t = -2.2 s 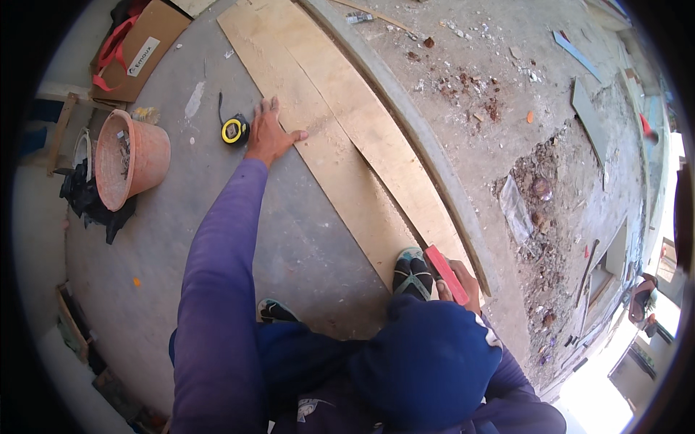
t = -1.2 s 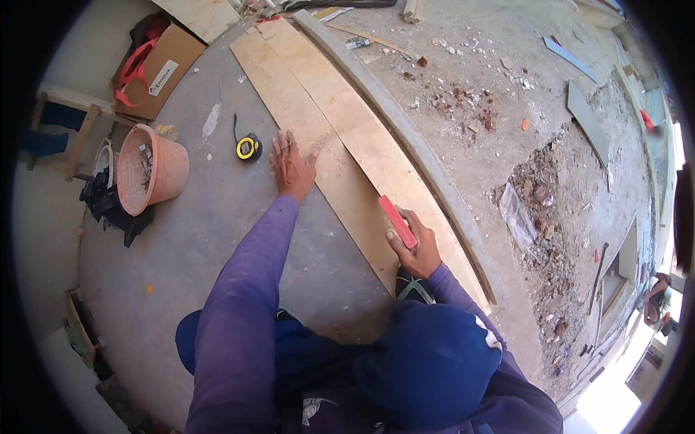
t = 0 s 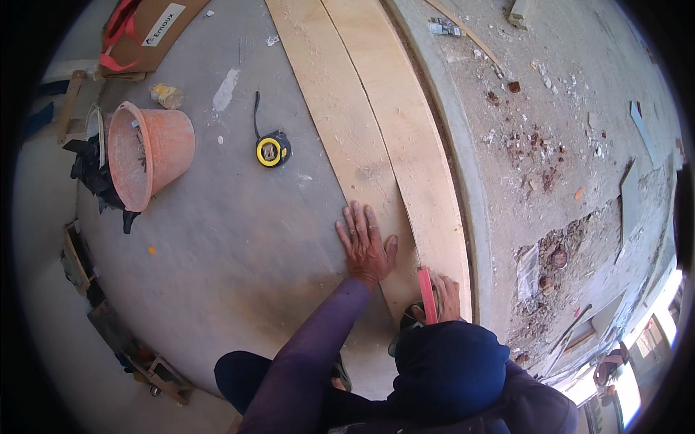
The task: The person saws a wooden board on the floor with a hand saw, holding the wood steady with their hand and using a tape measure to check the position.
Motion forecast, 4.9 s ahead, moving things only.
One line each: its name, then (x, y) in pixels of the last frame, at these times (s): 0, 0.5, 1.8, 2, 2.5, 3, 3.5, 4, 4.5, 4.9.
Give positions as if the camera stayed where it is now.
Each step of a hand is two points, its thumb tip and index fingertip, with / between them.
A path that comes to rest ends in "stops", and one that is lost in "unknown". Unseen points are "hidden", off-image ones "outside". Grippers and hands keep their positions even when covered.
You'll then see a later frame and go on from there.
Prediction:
hand saw with red handle: (422, 270) (426, 247) (414, 256) (423, 253) (429, 280) (427, 273) (426, 273) (427, 269) (428, 272) (434, 309)
left hand: (394, 237)/(365, 207) (401, 223)/(376, 192) (396, 222)/(364, 188) (402, 250)/(364, 210) (400, 255)/(369, 207) (397, 250)/(369, 196) (378, 249)/(353, 190) (378, 250)/(356, 196) stops
right hand: (414, 308)/(430, 271) (416, 301)/(442, 263) (417, 283)/(439, 253) (423, 284)/(431, 251) (432, 305)/(437, 285) (430, 300)/(436, 285) (428, 299)/(434, 284) (428, 298)/(435, 284) (428, 299)/(436, 285) (437, 330)/(444, 315)

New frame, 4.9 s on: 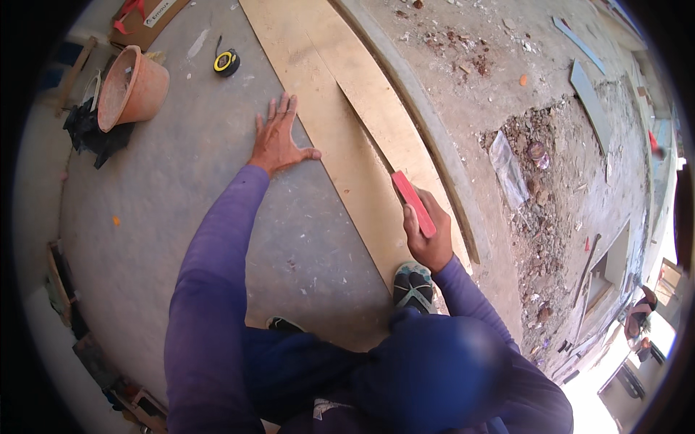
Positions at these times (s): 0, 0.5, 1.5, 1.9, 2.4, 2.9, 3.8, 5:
hand saw with red handle: (392, 171) (402, 192) (424, 227) (416, 220) (410, 214) (406, 203) (390, 162) (415, 222)
right hand: (406, 203)/(409, 184) (412, 223)/(417, 200) (432, 256)/(436, 231) (425, 255)/(429, 232) (420, 251)/(425, 231) (416, 241)/(420, 222) (401, 208)/(407, 192) (425, 261)/(431, 243)

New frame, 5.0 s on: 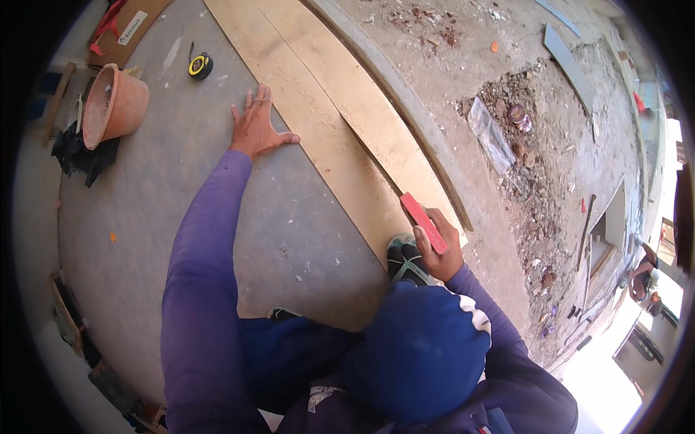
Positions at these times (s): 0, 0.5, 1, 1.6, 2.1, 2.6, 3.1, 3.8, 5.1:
hand saw with red handle: (401, 193) (403, 196) (385, 171) (377, 164) (355, 132) (367, 132) (363, 135) (372, 138) (356, 128)
right hand: (415, 231)/(419, 213) (418, 236)/(421, 219) (395, 206)/(399, 192) (392, 193)/(395, 183) (369, 157)/(374, 154) (381, 170)/(384, 151) (373, 172)/(379, 151) (398, 215)/(421, 163) (367, 163)/(375, 130)

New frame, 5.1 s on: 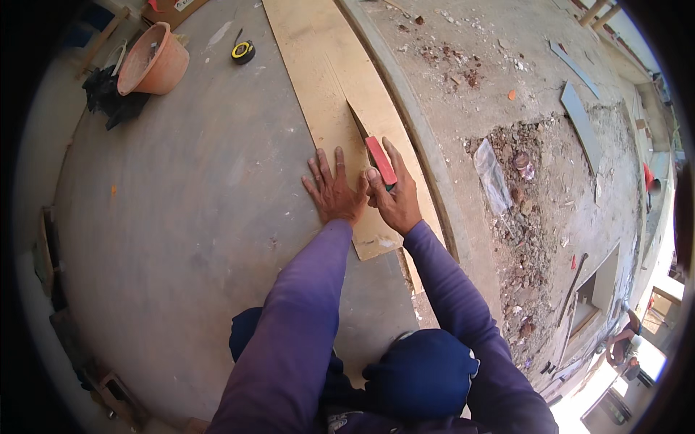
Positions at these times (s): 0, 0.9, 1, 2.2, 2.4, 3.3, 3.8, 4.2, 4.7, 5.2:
hand saw with red handle: (368, 138) (409, 233) (406, 229) (396, 208) (417, 259) (416, 257) (417, 266) (406, 235) (413, 262) (419, 278)
right hand: (371, 171)/(385, 145) (412, 266)/(417, 242) (408, 255)/(413, 233) (399, 238)/(407, 218) (417, 284)/(426, 260) (414, 281)/(423, 260) (416, 292)/(425, 270) (409, 268)/(418, 247) (413, 290)/(422, 270) (417, 306)/(428, 286)

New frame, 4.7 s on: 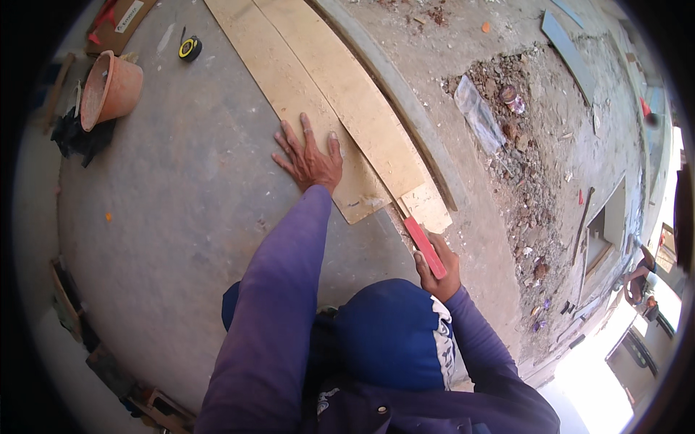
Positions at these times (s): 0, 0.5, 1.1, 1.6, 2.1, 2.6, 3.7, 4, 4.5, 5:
hand saw with red handle: (407, 219) (416, 235) (425, 246) (421, 240) (416, 231) (410, 226) (409, 229) (417, 242) (415, 233) (413, 232)
right hand: (411, 250)/(418, 227) (418, 266)/(427, 243) (426, 274)/(434, 251) (424, 271)/(431, 249) (422, 266)/(430, 244) (418, 263)/(426, 243) (417, 267)/(424, 247) (425, 278)/(432, 258) (424, 272)/(429, 253) (422, 273)/(427, 253)

